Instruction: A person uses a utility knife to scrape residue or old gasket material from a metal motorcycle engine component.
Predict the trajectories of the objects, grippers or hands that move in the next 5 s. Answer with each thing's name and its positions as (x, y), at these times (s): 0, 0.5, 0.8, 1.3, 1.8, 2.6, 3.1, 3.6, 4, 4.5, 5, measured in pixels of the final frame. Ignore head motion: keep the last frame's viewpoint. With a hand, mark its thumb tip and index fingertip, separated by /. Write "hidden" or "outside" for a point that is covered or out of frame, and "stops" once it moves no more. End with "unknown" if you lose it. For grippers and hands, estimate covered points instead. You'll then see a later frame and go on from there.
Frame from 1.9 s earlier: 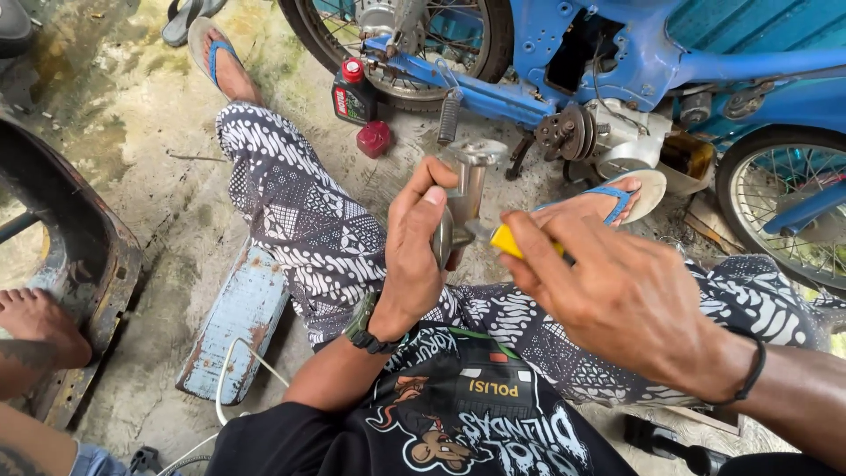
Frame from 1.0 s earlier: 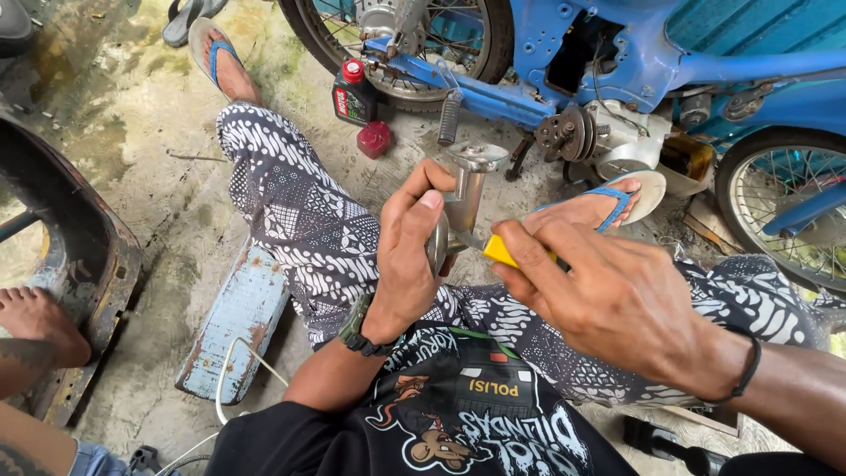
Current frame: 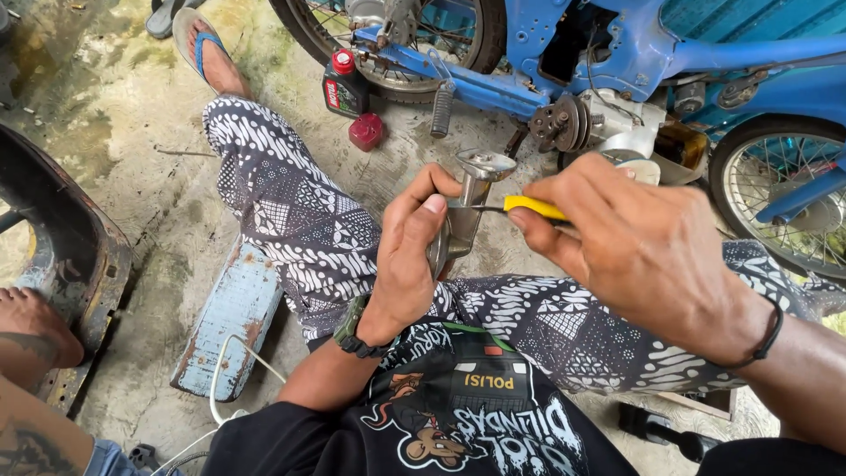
yellow utility knife: (535, 209) (531, 207) (539, 196) (513, 230) (524, 214) (518, 221) (509, 219) stops
right hand: (518, 213)/(542, 193) (511, 214)/(562, 205) (521, 200)/(574, 193) (499, 236)/(551, 230) (509, 215)/(564, 213) (501, 232)/(556, 219) (497, 233)/(549, 223) (493, 224)/(544, 204) (496, 230)/(551, 221) (499, 217)/(548, 206) (495, 230)/(553, 220)

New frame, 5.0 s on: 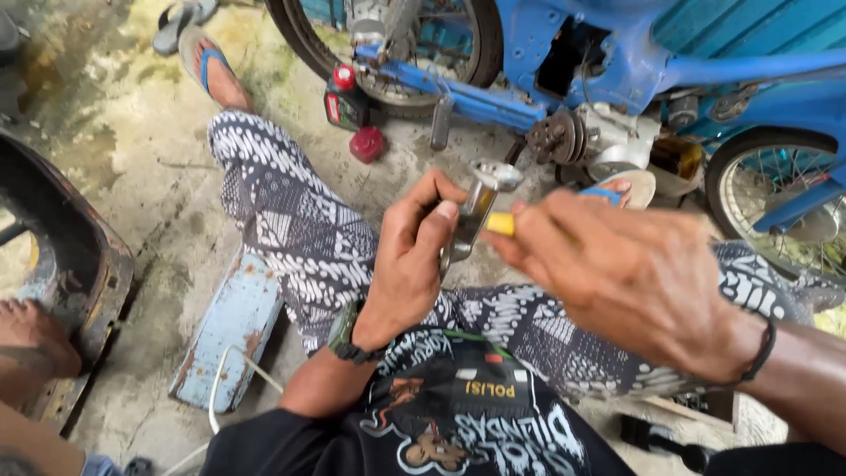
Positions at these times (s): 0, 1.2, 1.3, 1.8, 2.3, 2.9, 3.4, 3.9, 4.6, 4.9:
left hand: (451, 210)/(467, 215) (443, 213)/(460, 215) (444, 210)/(460, 211) (443, 211)/(460, 210) stops
right hand: (497, 239)/(553, 228) (498, 241)/(549, 236) (497, 244)/(546, 231) (497, 228)/(548, 211) (490, 239)/(542, 234) (490, 240)/(541, 234) (497, 221)/(547, 214) (494, 244)/(541, 231) (498, 227)/(555, 223) (493, 241)/(540, 244)

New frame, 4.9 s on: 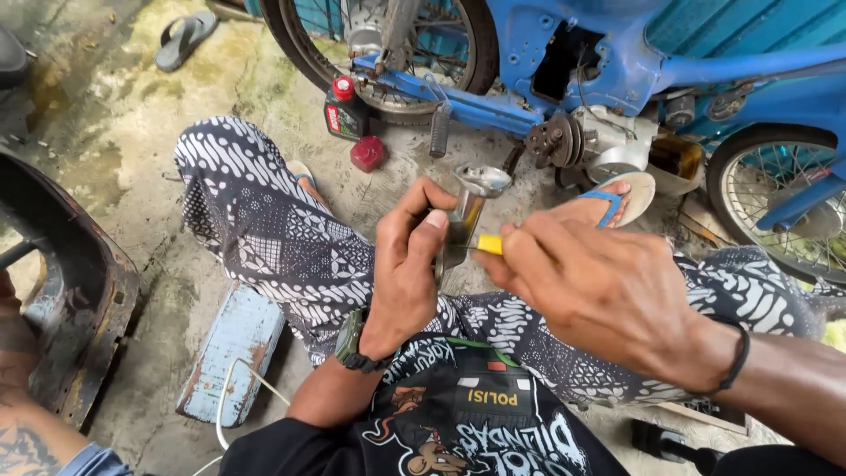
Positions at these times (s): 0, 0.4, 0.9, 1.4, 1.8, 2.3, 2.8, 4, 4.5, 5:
yellow utility knife: (496, 245) (508, 230) (503, 253) (504, 247) (500, 253) (497, 251) (516, 239) (509, 250) (518, 235) (515, 253)
left hand: (439, 219)/(457, 216) (434, 215)/(455, 205) (429, 195)/(463, 193) (429, 198)/(453, 194) (432, 196)/(456, 194) (428, 198)/(450, 194) (425, 193)/(453, 183) (434, 216)/(455, 180) (428, 215)/(460, 197) (428, 218)/(464, 206)
right hand: (490, 252)/(536, 254) (491, 233)/(542, 223) (496, 254)/(516, 228) (491, 248)/(537, 239) (490, 254)/(535, 245) (487, 254)/(531, 249) (499, 242)/(539, 232) (497, 252)/(508, 223) (504, 234)/(532, 214) (502, 253)/(518, 230)

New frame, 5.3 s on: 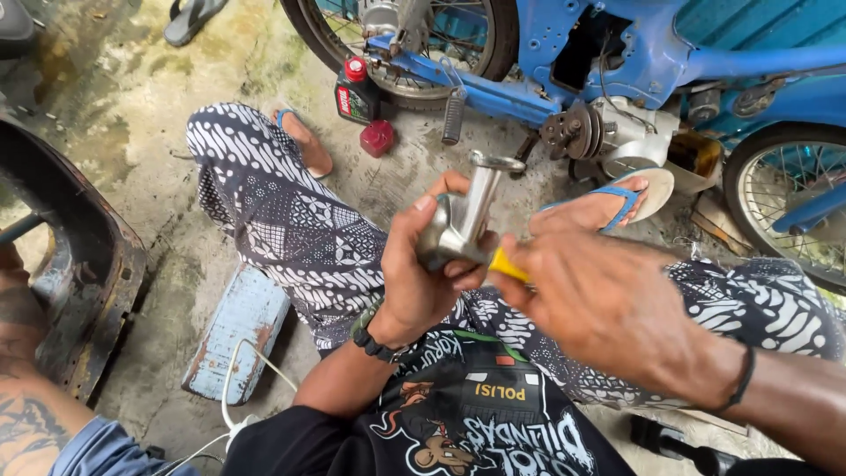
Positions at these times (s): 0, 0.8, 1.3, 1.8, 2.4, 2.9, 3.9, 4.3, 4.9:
silver metal engine component: (465, 219) (463, 221) (454, 209) (443, 199) (422, 195) (426, 206) (429, 199) (427, 202) (448, 201)
yellow utility knife: (512, 267) (512, 267) (555, 230) (528, 248) (517, 245) (508, 242) (508, 234) (499, 239) (542, 208)
left hand: (427, 202)/(469, 191) (426, 200)/(476, 198) (419, 190)/(477, 189) (416, 199)/(443, 167) (423, 224)/(414, 171) (433, 233)/(423, 179) (441, 223)/(423, 168) (437, 221)/(418, 175) (433, 200)/(456, 165)
right hand: (501, 271)/(517, 246) (500, 272)/(514, 242) (532, 238)/(555, 195) (516, 258)/(516, 221) (501, 256)/(512, 220) (497, 247)/(503, 221) (498, 238)/(507, 213) (495, 244)/(504, 218) (513, 208)/(531, 190)

